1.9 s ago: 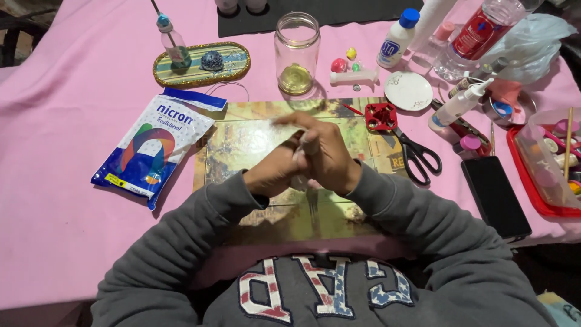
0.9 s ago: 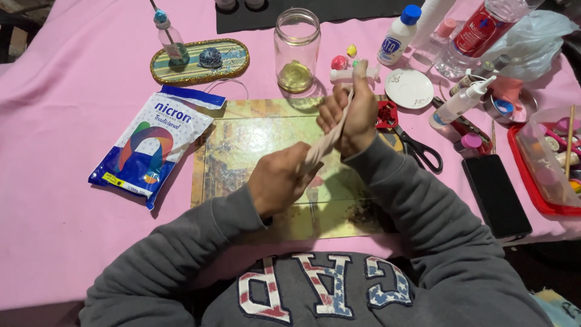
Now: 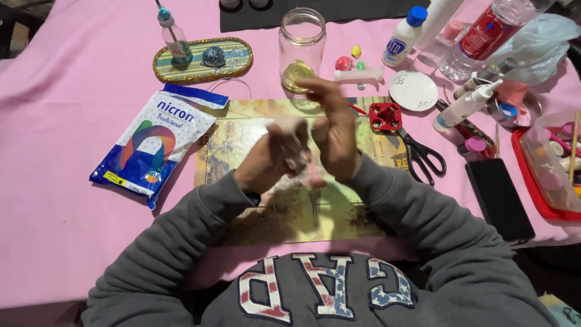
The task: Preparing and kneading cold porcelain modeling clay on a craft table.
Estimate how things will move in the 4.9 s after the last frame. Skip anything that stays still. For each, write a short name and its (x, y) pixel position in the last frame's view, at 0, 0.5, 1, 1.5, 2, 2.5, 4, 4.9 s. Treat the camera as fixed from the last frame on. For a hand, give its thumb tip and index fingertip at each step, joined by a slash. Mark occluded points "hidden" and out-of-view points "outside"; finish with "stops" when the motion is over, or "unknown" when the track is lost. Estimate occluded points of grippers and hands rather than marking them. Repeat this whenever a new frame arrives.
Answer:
large beige clay lump: (295, 150) (317, 164) (314, 129) (300, 164) (300, 183) (306, 182) (262, 138) hidden
left hand: (276, 124)/(302, 141) (318, 185)/(313, 184) (319, 152)/(310, 155) (266, 124)/(319, 158) (317, 164)/(316, 168) (313, 185)/(310, 191) (255, 107)/(276, 101) (256, 111)/(287, 110)
right hand: (318, 126)/(300, 96) (330, 96)/(329, 138) (374, 75)/(349, 93) (335, 111)/(303, 128) (319, 127)/(309, 159) (325, 156)/(315, 170) (307, 113)/(308, 90) (266, 168)/(271, 110)

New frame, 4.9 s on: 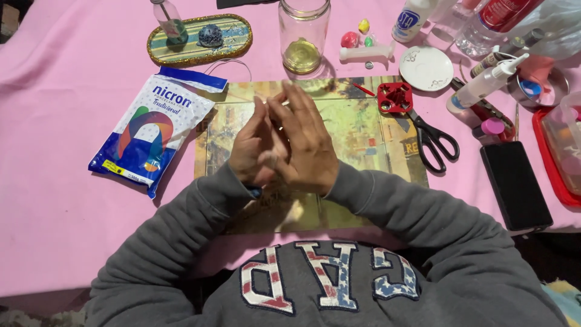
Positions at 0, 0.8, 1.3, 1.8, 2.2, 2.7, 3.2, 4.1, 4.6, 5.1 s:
large beige clay lump: hidden hidden hidden hidden hidden (273, 124) (265, 128) (238, 114) (233, 112) (233, 112)
small beige clay lump: hidden (302, 115) (302, 115) (302, 115) (302, 115) hidden hidden (301, 116) (280, 126) (288, 118)
left hand: (253, 95)/(286, 93) (237, 98)/(313, 122) (263, 125)/(289, 163) (233, 97)/(321, 89) (248, 114)/(312, 117) (253, 98)/(279, 89) (292, 150)/(272, 98) (252, 127)/(236, 97) (285, 129)/(276, 101) (286, 110)/(286, 122)
right hand: (265, 157)/(270, 93) (262, 180)/(252, 142) (275, 230)/(244, 175) (279, 205)/(252, 156) (292, 152)/(304, 155) (295, 92)/(271, 93) (277, 119)/(281, 105) (306, 125)/(297, 105) (281, 137)/(272, 107) (294, 128)/(298, 127)

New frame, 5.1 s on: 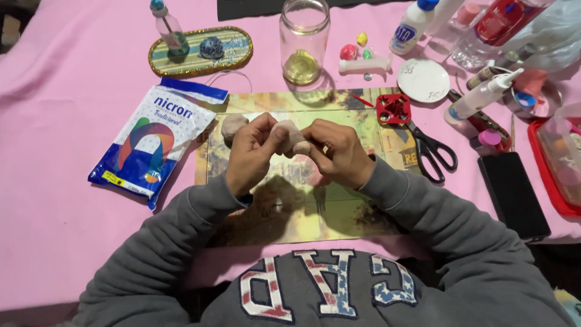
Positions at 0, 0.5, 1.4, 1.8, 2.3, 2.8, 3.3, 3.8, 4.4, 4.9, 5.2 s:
small beige clay lump: (289, 134) (289, 143) (296, 156) (355, 91) (287, 151) (296, 147) (347, 116) (402, 83) hidden hidden hidden
left hand: (287, 127)/(286, 137) (283, 127)/(291, 152) (294, 145)/(291, 168) (244, 115)/(242, 96) (260, 126)/(295, 145) (280, 132)/(284, 146) (299, 149)/(307, 160) (269, 125)/(262, 131) (254, 136)/(265, 126) (259, 125)/(247, 123) (260, 132)/(258, 117)
right hand: (295, 144)/(299, 143) (294, 146)/(293, 130) (323, 145)/(318, 137) (360, 81)/(353, 89) (291, 162)/(282, 131) (303, 138)/(300, 153) (298, 167)/(314, 156) (433, 55)/(408, 83) (334, 102)/(333, 138) (331, 102)/(336, 135) (338, 94)/(330, 81)

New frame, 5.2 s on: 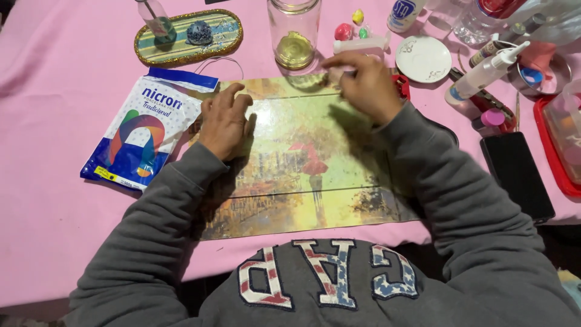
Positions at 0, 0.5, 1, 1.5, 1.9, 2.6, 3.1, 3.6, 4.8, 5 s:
translucent plastic clay extruder syringe: (360, 45) (350, 45) (308, 108) (314, 155) (293, 142) (299, 135) (302, 130) (297, 131) (294, 143) (291, 139)
white plastic extruder cap: hidden hidden hidden (290, 128) (289, 122) (288, 113) hidden hidden hidden hidden
small metal extruder disc: (362, 57) (362, 57) (362, 57) (362, 57) (362, 57) (362, 57) (362, 57) (362, 57) (316, 100) (301, 130)
left hand: (252, 117)/(249, 102) (223, 97)/(230, 82) (293, 141)/(278, 103) (284, 127)/(309, 116) (276, 114)/(284, 118) (286, 110)/(296, 92) (287, 138)/(286, 130) (293, 139)/(293, 124) (298, 142)/(305, 128) (293, 139)/(304, 128)
right hand: (332, 74)/(323, 60) (363, 47)/(359, 30) (324, 106)/(321, 97) (316, 142)/(307, 157) (293, 149)/(295, 147) (299, 140)/(298, 145) (301, 139)/(302, 139) (296, 139)/(297, 141) (323, 96)/(318, 96) (306, 123)/(301, 119)

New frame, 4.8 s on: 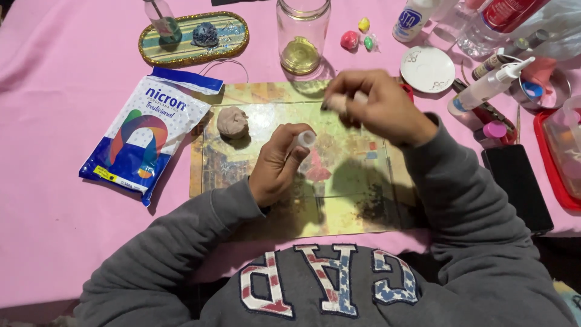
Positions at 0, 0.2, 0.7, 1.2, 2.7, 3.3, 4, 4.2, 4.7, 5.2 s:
translucent plastic clay extruder syringe: (304, 148) (301, 144) (301, 141) (295, 140) (293, 139) (291, 151) (297, 150) (297, 154) (297, 155) (304, 152)
small metal extruder disc: (325, 105) (310, 135) (306, 133) (297, 134) (295, 132) (298, 132) (304, 136) hidden hidden hidden
left hand: (306, 147)/(313, 134) (302, 144)/(312, 134) (304, 141)/(315, 121) (303, 139)/(309, 121) (293, 133)/(306, 125) (296, 133)/(310, 127) (300, 137)/(313, 131) (301, 137)/(313, 134) stops
right hand: (333, 102)/(327, 102) (316, 129)/(311, 124) (308, 128)/(303, 121) (305, 134)/(302, 125) (302, 144)/(296, 141) (312, 147)/(302, 128) (319, 140)/(311, 129) (315, 149)/(318, 132) (314, 147)/(320, 135) (316, 148)/(305, 135)

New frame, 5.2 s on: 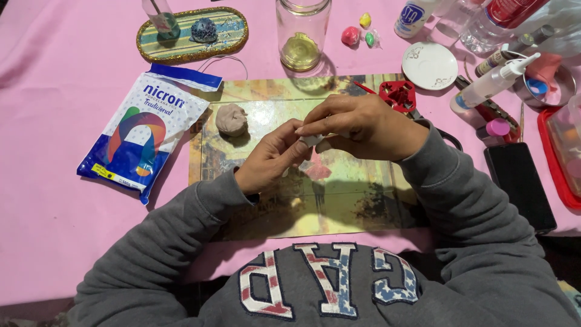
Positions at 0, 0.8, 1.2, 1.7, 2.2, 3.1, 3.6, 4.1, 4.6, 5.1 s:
translucent plastic clay extruder syringe: (304, 152) (304, 149) (304, 148) (305, 146) (304, 146) (304, 142) (300, 139) (297, 137) (295, 134) (302, 148)
white plastic extruder cap: (313, 139) (316, 136) (315, 137) (317, 136) (316, 137) (317, 131) (312, 128) (309, 127) (306, 129) hidden
left hand: (303, 140)/(314, 137) (312, 150)/(320, 144) (314, 147)/(322, 142) (314, 145)/(321, 145) (311, 143)/(320, 144) (305, 139)/(315, 145) (303, 138)/(312, 141) (300, 141)/(300, 128) (296, 139)/(298, 135) (296, 149)/(295, 134)
right hand: (316, 147)/(305, 135) (316, 145)/(318, 131) (318, 146)/(317, 130) (318, 149)/(314, 126) (316, 145)/(316, 133) (316, 139)/(329, 130) (313, 134)/(318, 124) (306, 131)/(320, 129) (310, 119)/(317, 123) (303, 130)/(320, 149)

